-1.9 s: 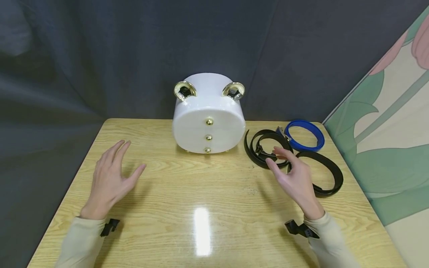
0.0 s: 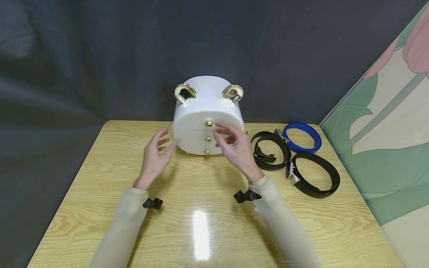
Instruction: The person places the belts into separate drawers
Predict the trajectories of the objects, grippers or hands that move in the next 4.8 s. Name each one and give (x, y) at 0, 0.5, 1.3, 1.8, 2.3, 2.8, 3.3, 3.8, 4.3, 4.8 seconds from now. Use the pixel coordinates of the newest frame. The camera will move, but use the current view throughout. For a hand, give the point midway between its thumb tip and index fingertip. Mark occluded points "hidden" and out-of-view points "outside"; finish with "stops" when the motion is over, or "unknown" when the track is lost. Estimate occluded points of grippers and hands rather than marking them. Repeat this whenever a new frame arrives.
white top drawer with gold knob: (208, 121) (208, 121) (208, 121) (208, 122) (208, 125) (209, 128) (209, 130) (209, 134) (209, 138) (209, 142)
left hand: (176, 136) (178, 135) (181, 131) (181, 131) (181, 131) (179, 132) (180, 132) (179, 132) (178, 130) (176, 126)
right hand: (219, 129) (215, 126) (212, 124) (212, 125) (212, 129) (212, 133) (214, 136) (215, 140) (214, 144) (214, 149)

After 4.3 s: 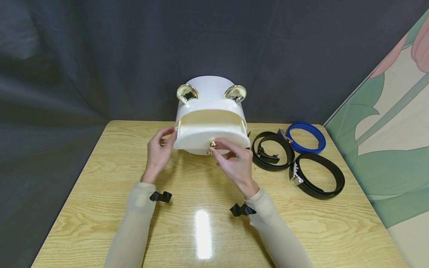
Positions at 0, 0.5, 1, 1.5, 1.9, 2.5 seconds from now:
white top drawer with gold knob: (212, 139) (211, 143) (211, 148) stops
right hand: (217, 146) (216, 150) (216, 156) (215, 158) (223, 158) (261, 142)

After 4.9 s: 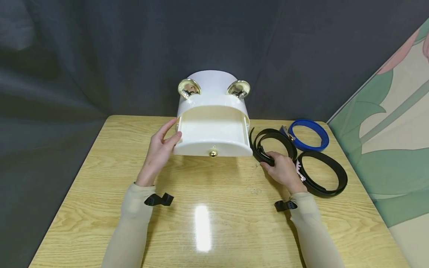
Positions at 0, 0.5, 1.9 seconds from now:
right hand: (269, 158) (270, 157) (277, 152)

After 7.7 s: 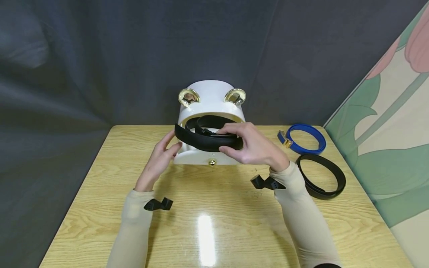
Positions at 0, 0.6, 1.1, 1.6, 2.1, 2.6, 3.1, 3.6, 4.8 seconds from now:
right hand: (222, 145) (223, 144) (230, 145) (220, 145) (203, 147) (202, 151) (227, 139) (230, 156) (217, 167)

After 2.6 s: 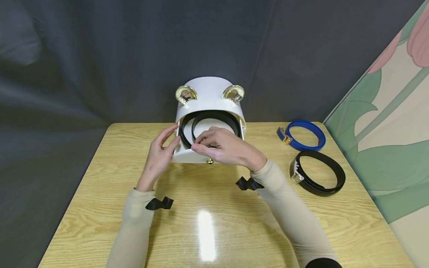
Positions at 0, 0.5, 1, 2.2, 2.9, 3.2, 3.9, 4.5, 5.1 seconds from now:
white top drawer with gold knob: (206, 157) (206, 157) (206, 157) (209, 154) (209, 154) (209, 153) (209, 149) (210, 144) (210, 139)
right hand: (200, 150) (225, 136) (228, 154) (215, 165) (215, 164) (215, 163) (215, 158) (216, 151) (215, 146)

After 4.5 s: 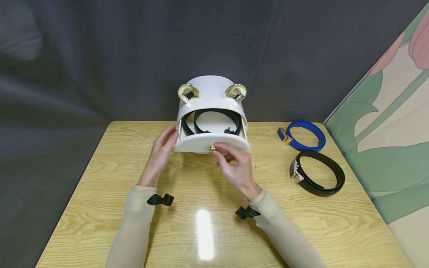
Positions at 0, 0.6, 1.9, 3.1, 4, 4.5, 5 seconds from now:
white top drawer with gold knob: (212, 143) (212, 138) (212, 128) (212, 123) stops
right hand: (218, 150) (217, 145) (217, 133) (217, 127) (218, 123) (220, 132) (215, 139)

